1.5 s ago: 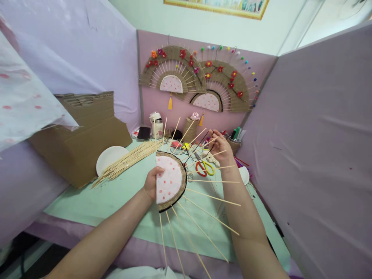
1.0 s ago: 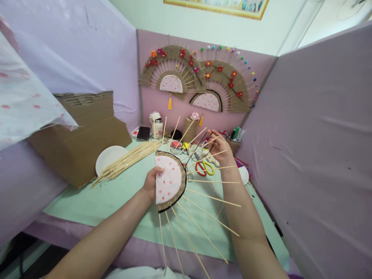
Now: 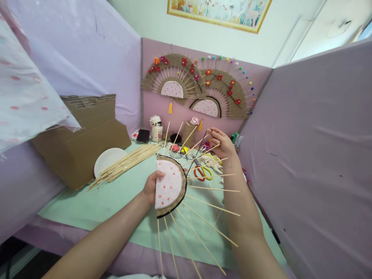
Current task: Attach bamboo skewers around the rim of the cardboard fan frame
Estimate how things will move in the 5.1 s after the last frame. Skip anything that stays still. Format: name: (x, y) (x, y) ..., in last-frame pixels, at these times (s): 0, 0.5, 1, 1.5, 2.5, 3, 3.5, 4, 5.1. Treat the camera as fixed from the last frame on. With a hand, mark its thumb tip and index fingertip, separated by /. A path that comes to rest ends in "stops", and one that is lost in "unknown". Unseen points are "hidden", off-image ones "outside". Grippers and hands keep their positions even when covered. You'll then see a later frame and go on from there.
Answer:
cardboard fan frame with skewers: (170, 184) (170, 185) (171, 185) (169, 185) (173, 172) (175, 168) (175, 170) (175, 170) (179, 174)
black yarn: (196, 153) (190, 158) (184, 160) (188, 158) (197, 152) (204, 148) (210, 146) (209, 146) (204, 142)
left hand: (164, 176)/(179, 169) (164, 176)/(178, 170) (164, 176)/(175, 172) (158, 173)/(173, 167) (169, 156)/(179, 158) (181, 153)/(184, 159) (182, 156)/(184, 161) (182, 155)/(184, 160) (186, 158)/(188, 162)
right hand: (212, 133)/(213, 129) (195, 140)/(197, 137) (178, 150)/(181, 147) unknown

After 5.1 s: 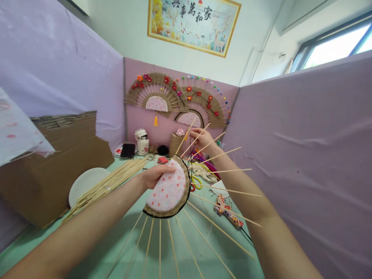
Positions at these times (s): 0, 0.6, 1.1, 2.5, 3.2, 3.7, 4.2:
cardboard fan frame with skewers: (170, 190) (175, 189) (175, 188) (175, 192) (155, 179) (156, 180) (161, 191)
black yarn: (191, 153) (185, 149) (190, 144) hidden (175, 160) (171, 166) hidden
left hand: (176, 172)/(178, 175) (181, 171)/(184, 163) (183, 168)/(186, 158) (182, 170)/(185, 162) (156, 153)/(153, 152) (153, 160)/(150, 161) (157, 170)/(154, 171)
right hand: (189, 132)/(191, 132) (177, 135)/(180, 134) (190, 131)/(191, 131) unknown

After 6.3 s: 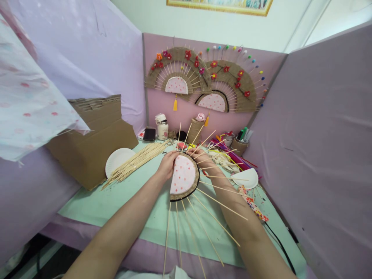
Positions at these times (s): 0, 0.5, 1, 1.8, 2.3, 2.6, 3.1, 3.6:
cardboard fan frame with skewers: (184, 176) (184, 176) (178, 173) (160, 162) (158, 164) (157, 166) (159, 167) (166, 174)
black yarn: hidden hidden (191, 153) (185, 159) stops
red and yellow scissors: (209, 169) (209, 169) (209, 169) (209, 166) (212, 161) (204, 151) (196, 168) (194, 180)
left hand: (181, 153)/(179, 154) (181, 153)/(179, 152) (174, 152)/(174, 153) (162, 147)/(164, 148) unknown

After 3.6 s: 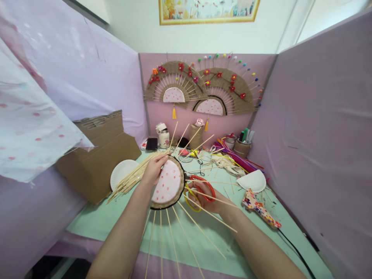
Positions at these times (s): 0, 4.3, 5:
cardboard fan frame with skewers: (169, 183) (185, 167) (181, 160)
red and yellow scissors: (195, 188) (232, 184) (232, 184)
left hand: (170, 157)/(171, 154) (185, 164)/(192, 159) (198, 165)/(198, 163)
right hand: (192, 181)/(191, 189) (207, 168)/(209, 168) (204, 170)/(206, 168)

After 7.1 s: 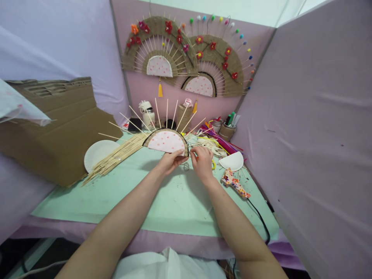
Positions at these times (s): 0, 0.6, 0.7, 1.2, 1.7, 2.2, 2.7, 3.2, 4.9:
floral hot glue gun: (234, 184) (234, 184) (234, 184) (234, 184) (232, 179) (237, 179) (215, 179) (209, 175) hidden
right hand: (192, 152)/(190, 153) (193, 152)/(191, 153) (195, 151)/(193, 151) (240, 163)/(239, 162) (229, 184)/(234, 178) (239, 185)/(235, 181) (208, 184)/(204, 180) (205, 182)/(201, 179) unknown

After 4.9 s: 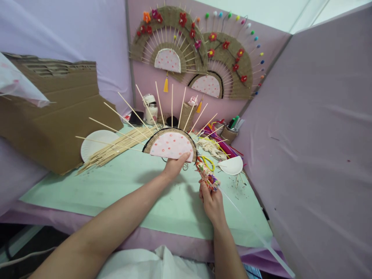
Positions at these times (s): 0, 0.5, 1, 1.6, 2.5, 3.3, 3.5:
floral hot glue gun: hidden (208, 178) (220, 181) (232, 184) (240, 194) stops
left hand: (188, 154)/(186, 147) (188, 153)/(186, 146) (189, 153)/(186, 147) (187, 150)/(185, 149) (188, 150)/(186, 151) (190, 153)/(189, 153) (190, 154)/(190, 153)

